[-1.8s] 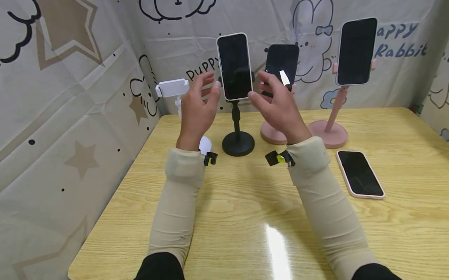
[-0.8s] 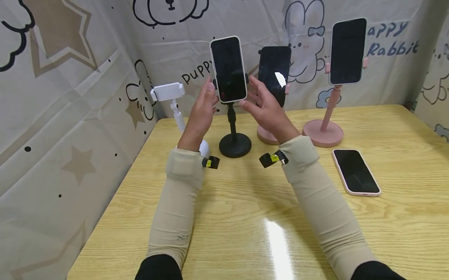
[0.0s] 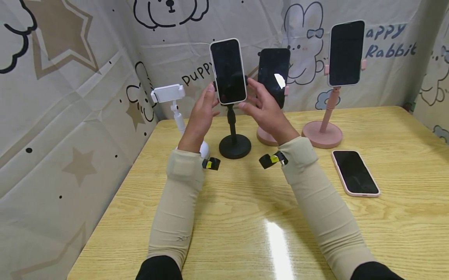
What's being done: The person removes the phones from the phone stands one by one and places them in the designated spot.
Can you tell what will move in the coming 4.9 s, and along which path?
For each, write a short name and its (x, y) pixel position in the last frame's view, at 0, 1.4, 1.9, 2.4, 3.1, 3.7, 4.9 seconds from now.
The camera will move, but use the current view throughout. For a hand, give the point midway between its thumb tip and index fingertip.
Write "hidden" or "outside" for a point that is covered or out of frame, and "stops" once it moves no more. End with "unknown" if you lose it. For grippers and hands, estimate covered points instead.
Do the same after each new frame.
phone in white case: (229, 72) (234, 78) (237, 83) (241, 88) (246, 94) (249, 98) (249, 99)
black phone stand: (232, 125) (236, 132) (238, 138) (242, 143) (246, 151) (248, 155) (248, 156)
left hand: (209, 86) (213, 84) (219, 89) (223, 95) (228, 104) (229, 109) (229, 117)
right hand: (239, 94) (247, 90) (247, 94) (251, 99) (254, 105) stops

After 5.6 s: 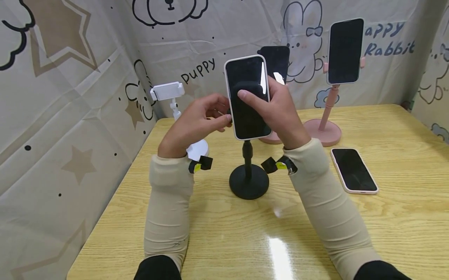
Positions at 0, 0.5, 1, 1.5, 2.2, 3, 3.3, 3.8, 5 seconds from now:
phone in white case: (248, 97) (248, 97) (249, 97) (250, 97) (253, 98) (255, 96) (254, 97) (249, 98) (245, 109)
right hand: (238, 89) (239, 88) (239, 86) (245, 89) (248, 89) (249, 90) (249, 90) (244, 91) (242, 104)

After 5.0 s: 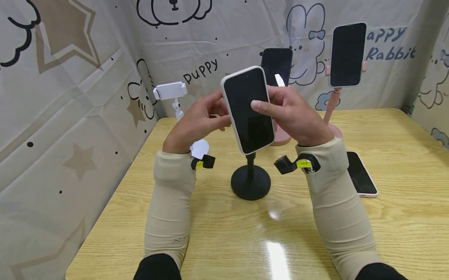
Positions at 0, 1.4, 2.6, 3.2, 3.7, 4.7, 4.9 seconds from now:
phone in white case: (248, 110) (311, 95) (325, 154) (326, 159) (326, 163) (325, 167) (325, 168)
right hand: (245, 104) (301, 92) (313, 135) (314, 142) (313, 145) (308, 154) (308, 154)

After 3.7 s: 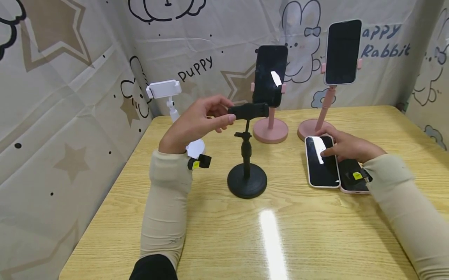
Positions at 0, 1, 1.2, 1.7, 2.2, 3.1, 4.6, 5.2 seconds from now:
left hand: (230, 116) (230, 116) (230, 116) (230, 116) (230, 116) (230, 116) (233, 137) (233, 137)
right hand: (309, 144) (304, 152) (303, 153) (303, 154) (303, 155) (302, 155) (252, 152) (241, 151)

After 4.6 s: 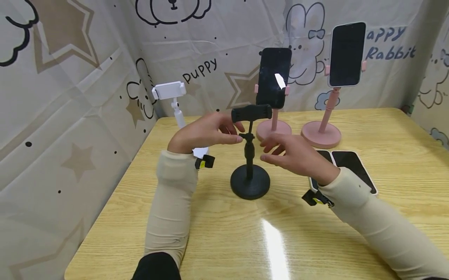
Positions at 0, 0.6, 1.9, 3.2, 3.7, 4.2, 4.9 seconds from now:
black phone stand: (250, 152) (250, 152) (233, 136) (214, 124) stops
left hand: (236, 138) (237, 138) (219, 127) (204, 110) (204, 110) (204, 111) (208, 110)
right hand: (255, 153) (245, 152) (229, 136) (210, 125) (210, 125) (210, 124) (220, 123)

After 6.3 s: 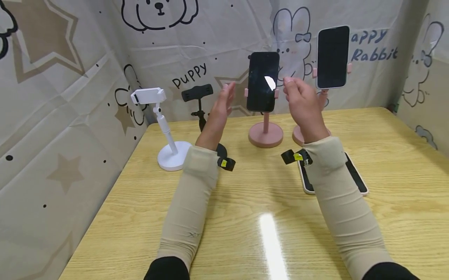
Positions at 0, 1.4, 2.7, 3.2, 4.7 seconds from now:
black phone: (263, 82) (262, 82) (261, 85) (257, 92) (252, 107)
short pink phone stand: (266, 124) (263, 126) (258, 127) (258, 130) (252, 146)
left hand: (227, 86) (236, 94) (235, 93) (240, 105) (233, 121)
right hand: (279, 80) (270, 88) (269, 93) (265, 101) (260, 119)

